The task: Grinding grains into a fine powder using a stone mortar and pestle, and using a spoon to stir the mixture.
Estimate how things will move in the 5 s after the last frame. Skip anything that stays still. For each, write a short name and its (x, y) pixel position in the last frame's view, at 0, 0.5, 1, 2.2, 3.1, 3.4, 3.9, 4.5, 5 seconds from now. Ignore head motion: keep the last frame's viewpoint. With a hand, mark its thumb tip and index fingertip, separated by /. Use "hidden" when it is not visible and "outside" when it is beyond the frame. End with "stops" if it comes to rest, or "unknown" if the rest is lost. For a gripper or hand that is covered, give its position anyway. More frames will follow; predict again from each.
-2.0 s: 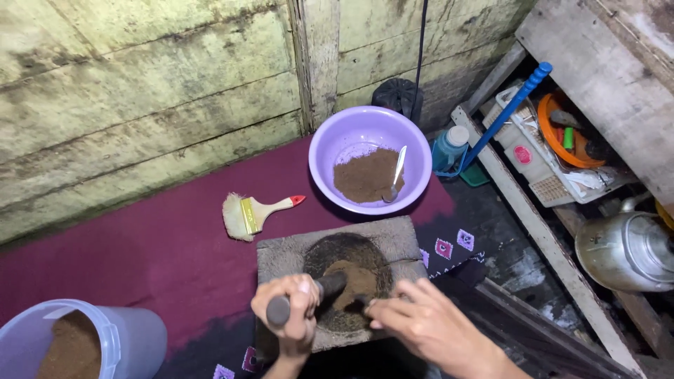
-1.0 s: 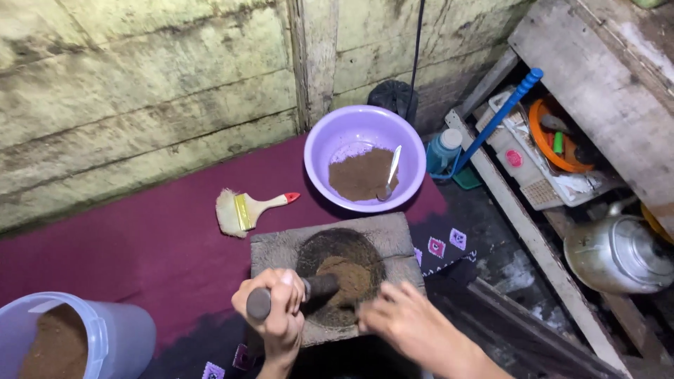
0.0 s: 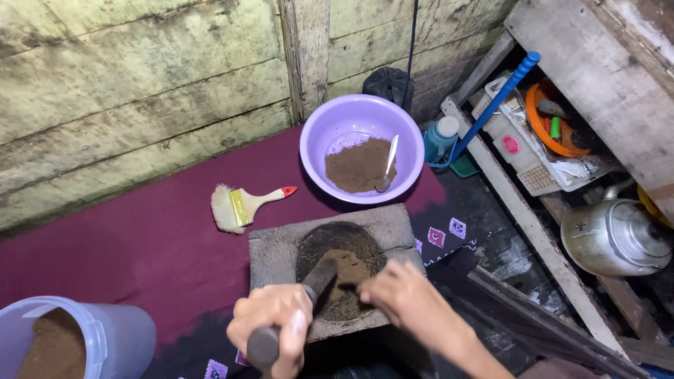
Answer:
dark stone pestle: (301, 301) (302, 312) (307, 314) (310, 304) (310, 307) (307, 314) (313, 307) (312, 294) (306, 296)
dark powder-coated metal spoon: (364, 287) (360, 274) (367, 282) (383, 262) (384, 256) (368, 282) (381, 271) (382, 296) (378, 248)
left hand: (306, 311)/(291, 344) (299, 328)/(292, 352) (307, 338)/(293, 358) (309, 304)/(306, 328) (315, 301)/(305, 328) (304, 316)/(306, 338) (320, 304)/(305, 337) (314, 299)/(314, 315) (305, 300)/(300, 320)
right hand: (371, 304)/(363, 297) (357, 286)/(357, 275) (365, 286)/(364, 280) (392, 264)/(384, 256) (392, 258)/(388, 251) (376, 302)/(365, 283) (385, 275)/(378, 264) (392, 317)/(377, 294) (383, 255)/(378, 243)

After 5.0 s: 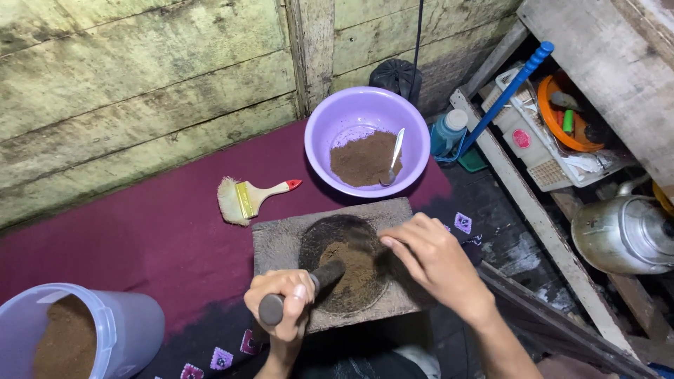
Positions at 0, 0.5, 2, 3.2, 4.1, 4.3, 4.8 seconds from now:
dark stone pestle: (305, 286) (303, 273) (315, 283) (308, 287) (306, 288) (311, 279) (315, 290)
dark powder-coated metal spoon: (379, 240) (371, 290) (374, 240) (373, 268) (369, 267) (368, 301) (378, 246)
left hand: (304, 290)/(300, 309) (300, 262)/(297, 290) (332, 285)/(312, 310) (305, 295)/(288, 316) (302, 297)/(299, 321) (316, 274)/(307, 303) (319, 289)/(312, 315)
right hand: (385, 247)/(380, 235) (380, 313)/(371, 291) (371, 244)/(371, 236) (378, 291)/(370, 274) (377, 288)/(366, 272) (370, 322)/(369, 308) (383, 249)/(380, 241)

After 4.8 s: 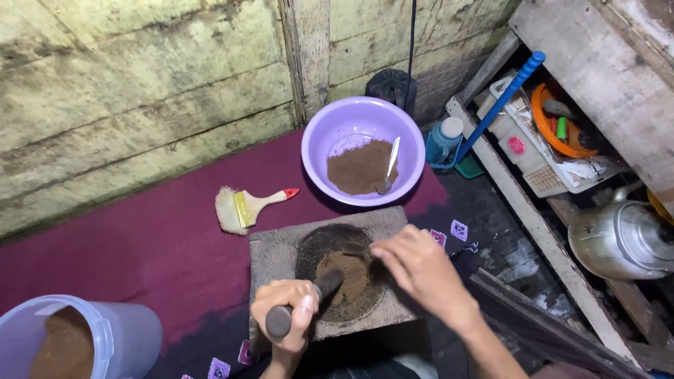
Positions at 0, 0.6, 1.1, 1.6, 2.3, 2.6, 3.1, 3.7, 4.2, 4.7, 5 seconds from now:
dark stone pestle: (309, 298) (310, 292) (305, 295) (310, 301) (300, 294) (308, 295) (301, 289) (300, 298) (297, 291) (304, 282) (294, 280)
dark powder-coated metal spoon: (372, 253) (375, 279) (364, 304) (378, 259) (361, 283) (377, 248) (360, 309) (356, 267) (361, 284) (349, 253) (348, 252)
left hand: (312, 297)/(305, 323) (316, 283)/(305, 315) (315, 288)/(306, 318) (323, 301)/(311, 325) (299, 299)/(285, 329) (316, 297)/(308, 320) (303, 286)/(297, 311) (302, 297)/(294, 322) (301, 283)/(293, 313) (312, 280)/(300, 305) (288, 270)/(282, 296)
right hand: (376, 256)/(374, 248) (380, 290)/(376, 279) (368, 328)/(361, 306) (387, 271)/(384, 262) (359, 290)/(362, 287) (382, 253)/(378, 244) (359, 325)/(357, 310) (354, 285)/(353, 270) (361, 289)/(357, 282) (343, 251)/(355, 255) (342, 247)/(352, 252)

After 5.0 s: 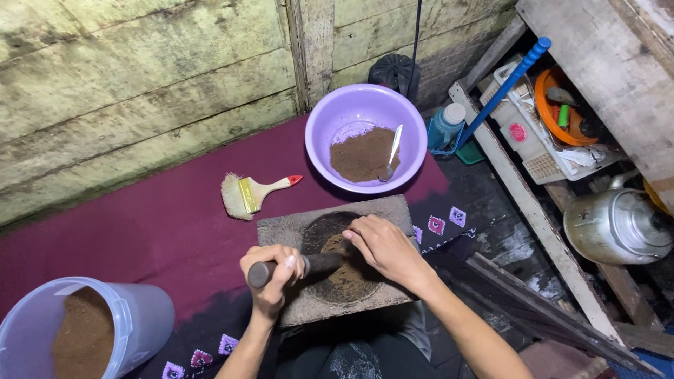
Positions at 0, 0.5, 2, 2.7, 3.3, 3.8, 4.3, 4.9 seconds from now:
dark stone pestle: (301, 266) (301, 270) (301, 269) (297, 269) (299, 270) (307, 272) (304, 280) (308, 283)
dark powder-coated metal spoon: (351, 240) (350, 238) (349, 236) (348, 237) (356, 256) (354, 277) (358, 254) (369, 255)
left hand: (296, 257)/(290, 280) (289, 263)/(288, 288) (289, 268)/(287, 288) (288, 266)/(286, 288) (300, 263)/(297, 291) (314, 266)/(304, 294) (310, 288)/(296, 311) (327, 290)/(309, 311)
right hand: (346, 235)/(355, 240) (344, 236)/(359, 241) (344, 234)/(354, 239) (343, 236)/(347, 236) (354, 264)/(353, 255) (363, 282)/(360, 287) (368, 265)/(355, 256) (371, 257)/(366, 250)

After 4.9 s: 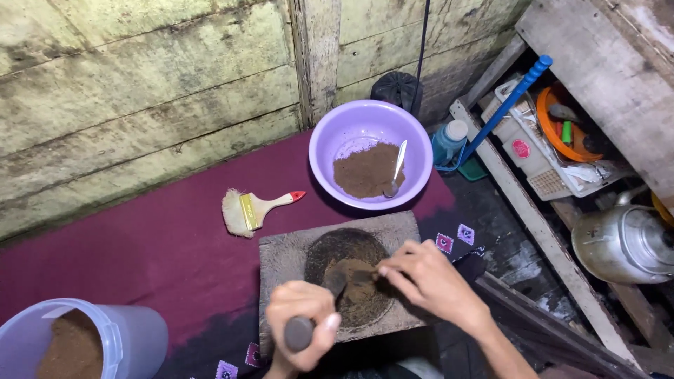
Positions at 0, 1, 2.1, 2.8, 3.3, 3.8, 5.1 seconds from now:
dark powder-coated metal spoon: (379, 274) (379, 273) (389, 255) (373, 289) (367, 272) (370, 289) (387, 257)
left hand: (340, 313)/(319, 337) (333, 319)/(313, 348) (329, 314)/(314, 338) (318, 309)/(308, 335) (316, 318)/(304, 343) (313, 296)/(304, 325) (324, 305)/(311, 329)
right hand: (382, 276)/(375, 268) (380, 273)/(376, 270) (389, 255)/(386, 250) (374, 298)/(375, 297) (368, 284)/(366, 274) (369, 295)/(367, 290) (392, 257)/(386, 252)

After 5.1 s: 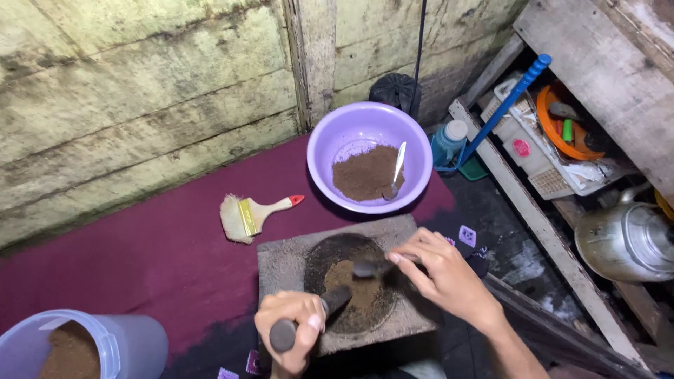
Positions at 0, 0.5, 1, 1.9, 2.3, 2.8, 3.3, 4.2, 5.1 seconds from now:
dark stone pestle: (314, 313) (311, 306) (317, 313) (320, 315) (308, 318) (316, 320) (306, 323) (301, 318) (299, 318)
dark powder-coated metal spoon: (386, 264) (376, 314) (390, 259) (388, 269) (368, 288) (380, 283) (378, 290) (365, 288) (366, 280)
left hand: (321, 318)/(308, 341) (318, 305)/(315, 329) (326, 316)/(316, 344) (334, 312)/(316, 341) (313, 329)/(301, 358) (322, 328)/(307, 356) (307, 324)/(301, 349) (300, 330)/(301, 352) (306, 331)/(297, 362)
right hand: (391, 264)/(385, 259) (383, 332)/(374, 313) (391, 263)/(387, 255) (392, 270)/(386, 262) (378, 307)/(369, 294) (380, 284)/(377, 277) (387, 314)/(375, 295) (368, 307)/(365, 290) (373, 296)/(368, 277)

